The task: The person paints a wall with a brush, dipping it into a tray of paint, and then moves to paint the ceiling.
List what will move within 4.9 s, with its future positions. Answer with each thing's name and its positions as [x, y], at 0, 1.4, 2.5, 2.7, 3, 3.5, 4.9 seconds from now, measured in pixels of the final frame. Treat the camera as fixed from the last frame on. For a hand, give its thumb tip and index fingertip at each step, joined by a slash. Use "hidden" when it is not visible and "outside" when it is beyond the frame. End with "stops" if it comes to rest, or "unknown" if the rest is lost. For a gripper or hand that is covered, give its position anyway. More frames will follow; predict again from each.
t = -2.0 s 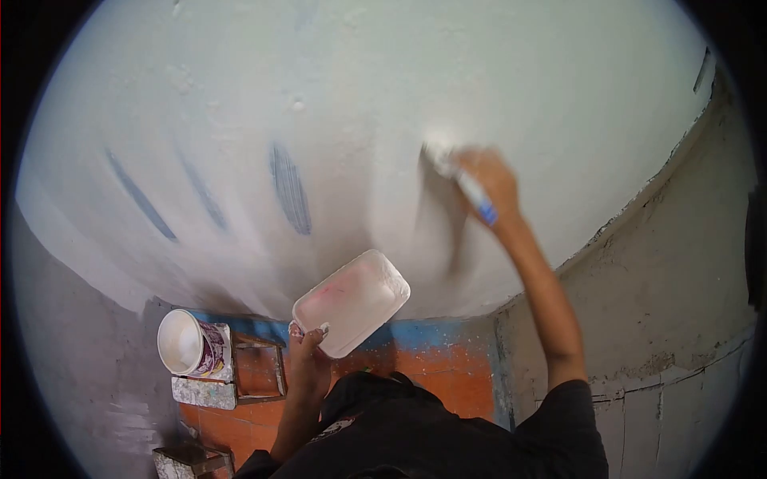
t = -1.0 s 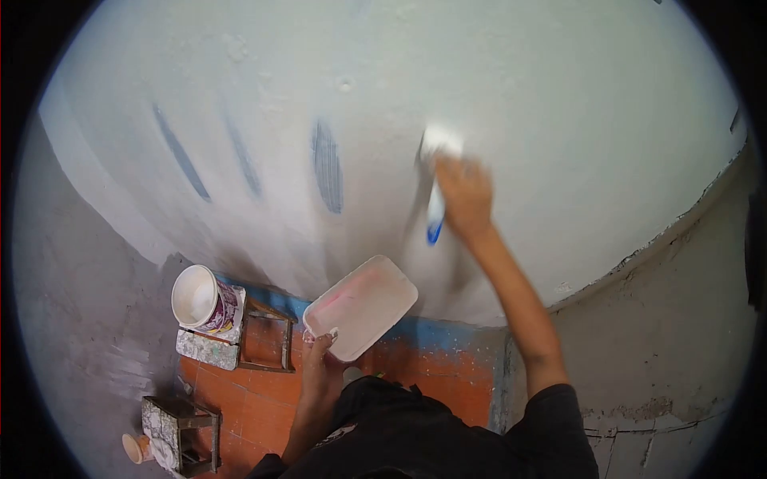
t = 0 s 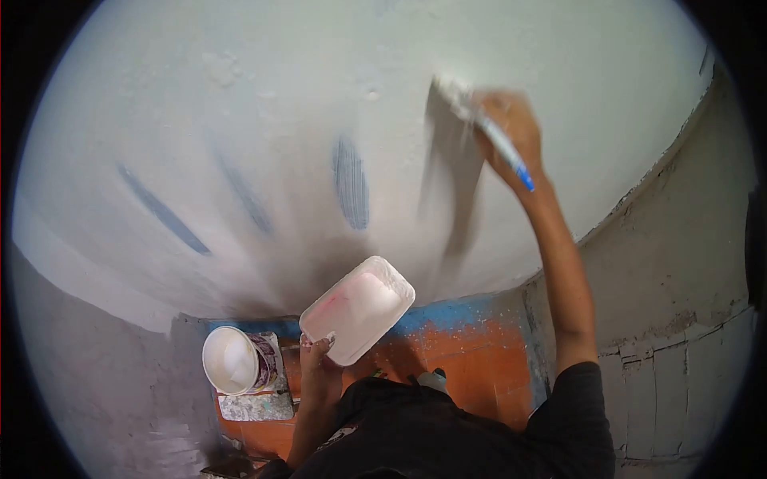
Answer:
white paintbrush with blue handle tip: [479, 122] [523, 292] [601, 250] [619, 201] [579, 211] [615, 156] [631, 146]
pinkish-white rectangular paint tray: [357, 310] [483, 302] [550, 272] [545, 253] [515, 236] [518, 229] [550, 236]
left hand: [327, 340]/[327, 312] [469, 320]/[454, 293] [544, 279]/[527, 265] [536, 259]/[522, 246] [500, 236]/[489, 227] [500, 227]/[491, 220] [538, 242]/[528, 236]
right hand: [478, 123]/[469, 100] [517, 289]/[520, 284] [607, 242]/[602, 239] [624, 196]/[622, 193] [584, 206]/[582, 205] [619, 148]/[620, 153] [633, 140]/[631, 139]

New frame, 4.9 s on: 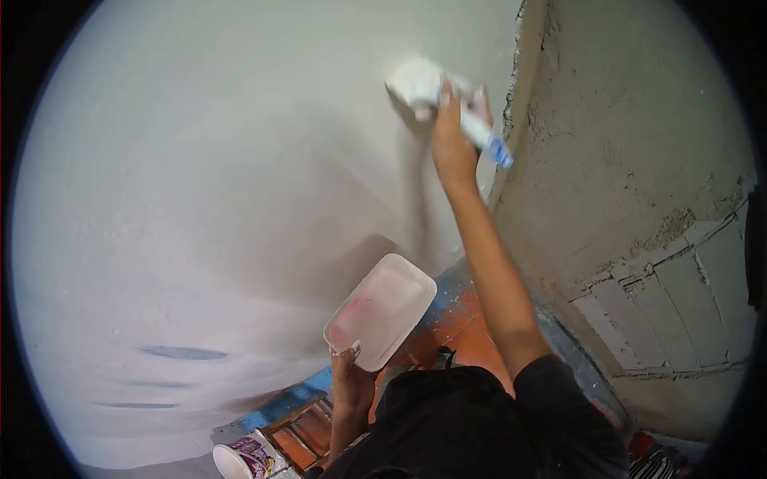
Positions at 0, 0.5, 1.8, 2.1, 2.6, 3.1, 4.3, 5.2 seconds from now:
white paintbrush with blue handle tip: [447, 104] [442, 126] [407, 221] [363, 148] [358, 182] [377, 279] [399, 344] [581, 257]
pinkish-white rectangular paint tray: [381, 311] [344, 337] [319, 362] [320, 363] [316, 371] [309, 370] [332, 359] [502, 285]
left hand: [350, 349]/[356, 322] [311, 372]/[319, 343] [289, 389]/[300, 364] [287, 392]/[300, 367] [285, 400]/[297, 374] [280, 401]/[290, 375] [305, 388]/[304, 356] [486, 319]/[465, 287]
right hand: [444, 92]/[442, 89] [437, 112]/[446, 106] [402, 216]/[425, 202] [358, 127]/[358, 129] [347, 161]/[355, 152] [375, 269]/[374, 265] [384, 327]/[395, 338] [578, 248]/[578, 258]

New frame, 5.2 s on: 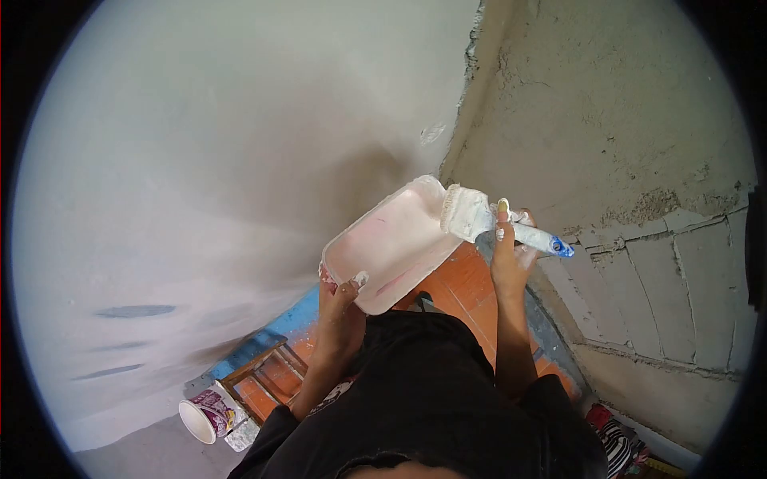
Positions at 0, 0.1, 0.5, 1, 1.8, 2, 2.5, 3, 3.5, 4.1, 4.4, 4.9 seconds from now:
white paintbrush with blue handle tip: [501, 223] [517, 214] [516, 168] [486, 76] [475, 86] [483, 67] [472, 35] outside [441, 108] outside [430, 120] outside
pinkish-white rectangular paint tray: [391, 244] [406, 241] [409, 228] [369, 204] [395, 197] [401, 202] [406, 216] [393, 221] [352, 227] [341, 237] [333, 234] [314, 251]
left hand: [359, 281]/[354, 243] [375, 280]/[367, 242] [372, 260]/[370, 231] [327, 235]/[329, 213] [362, 230]/[355, 205] [371, 239]/[361, 212] [380, 257]/[364, 229] [367, 266]/[354, 235] [323, 268]/[318, 238] [308, 277]/[307, 246] [297, 271]/[303, 244] [276, 288]/[288, 259]
right hand: [499, 212]/[498, 223] [514, 201]/[513, 210] [524, 159]/[515, 164] [492, 74]/[481, 70] [481, 84]/[471, 86] [487, 63]/[478, 65] [473, 33]/[472, 38] outside [442, 103]/[436, 109] outside [432, 116]/[427, 117] outside

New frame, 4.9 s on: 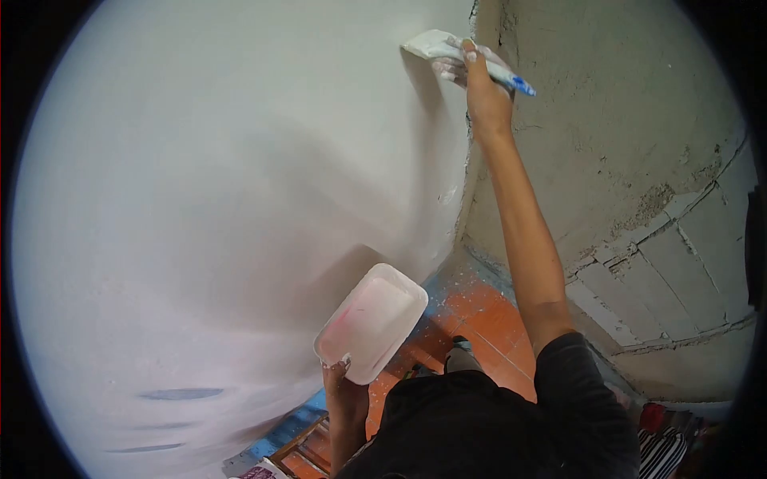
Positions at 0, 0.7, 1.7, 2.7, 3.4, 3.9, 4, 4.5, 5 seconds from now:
white paintbrush with blue handle tip: [465, 57] [432, 114] [422, 329] [463, 300] [474, 205] [450, 28] [434, 38] [458, 34] [426, 194]
pinkish-white rectangular paint tray: [370, 323] [354, 348] [351, 363] [372, 352] [388, 329] [387, 335] [383, 335] [375, 344] [345, 375]
left hand: [339, 363]/[342, 334] [325, 384]/[328, 356] [337, 399]/[325, 362] [353, 392]/[339, 355] [371, 377]/[353, 344] [376, 390]/[355, 342] [370, 390]/[351, 346] [359, 394]/[340, 352] [325, 418]/[314, 381]
right hand: [464, 46]/[449, 51] [428, 99]/[431, 105] [410, 313]/[424, 322] [472, 280]/[470, 289] [475, 198]/[478, 206] [457, 18]/[441, 23] [434, 26]/[423, 35] [457, 19]/[449, 30] [420, 184]/[430, 175]

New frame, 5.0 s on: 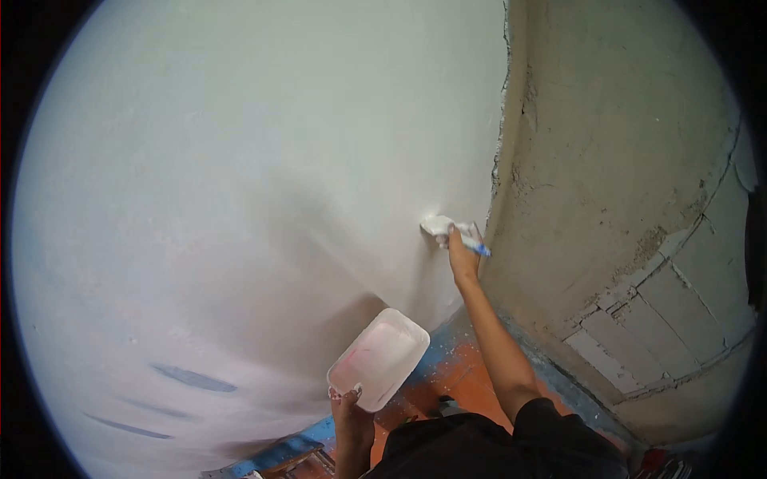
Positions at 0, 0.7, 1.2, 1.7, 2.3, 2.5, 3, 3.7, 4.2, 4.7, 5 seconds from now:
white paintbrush with blue handle tip: [453, 235] [436, 243] [423, 152] [404, 164] [402, 270] [365, 174] [371, 267] [322, 250] [246, 142] [255, 147] [279, 180]
pinkish-white rectangular paint tray: [379, 359] [354, 380] [346, 386] [340, 393] [333, 400] [335, 399] [329, 392] [334, 402] [327, 392] [321, 383] [317, 383]
left hand: [358, 391]/[351, 365] [330, 408]/[329, 382] [321, 413]/[322, 387] [315, 423]/[315, 390] [313, 430]/[314, 400] [313, 429]/[313, 398] [314, 422]/[310, 395] [323, 433]/[315, 410] [318, 426]/[308, 400] [312, 414]/[302, 391] [309, 417]/[298, 393]
right hand: [449, 226]/[457, 221] [433, 232]/[440, 227] [420, 141]/[423, 140] [399, 155]/[421, 146] [397, 264]/[408, 257] [356, 162]/[366, 159] [364, 259]/[371, 264] [333, 246]/[317, 238] [262, 135]/[238, 124] [264, 150]/[246, 141] [292, 179]/[272, 167]

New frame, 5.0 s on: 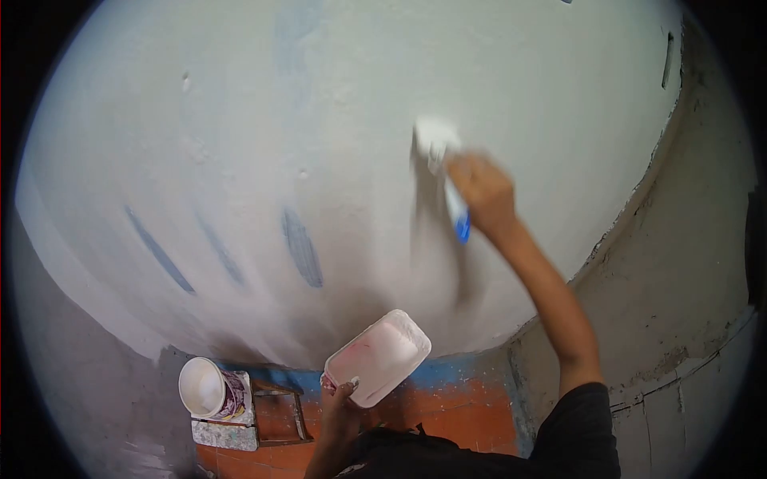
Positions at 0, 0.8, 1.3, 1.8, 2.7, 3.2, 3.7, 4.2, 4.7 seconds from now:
white paintbrush with blue handle tip: [446, 171] [446, 243] [573, 94] [492, 212] [471, 245] [429, 304] [433, 349] [396, 358] [428, 365]
right hand: [456, 176]/[447, 158] [452, 248]/[448, 237] [561, 80]/[562, 83] [499, 220]/[496, 200] [474, 250]/[471, 235] [433, 308]/[429, 299] [420, 345]/[422, 341] [386, 358]/[395, 359] [422, 357]/[427, 358]

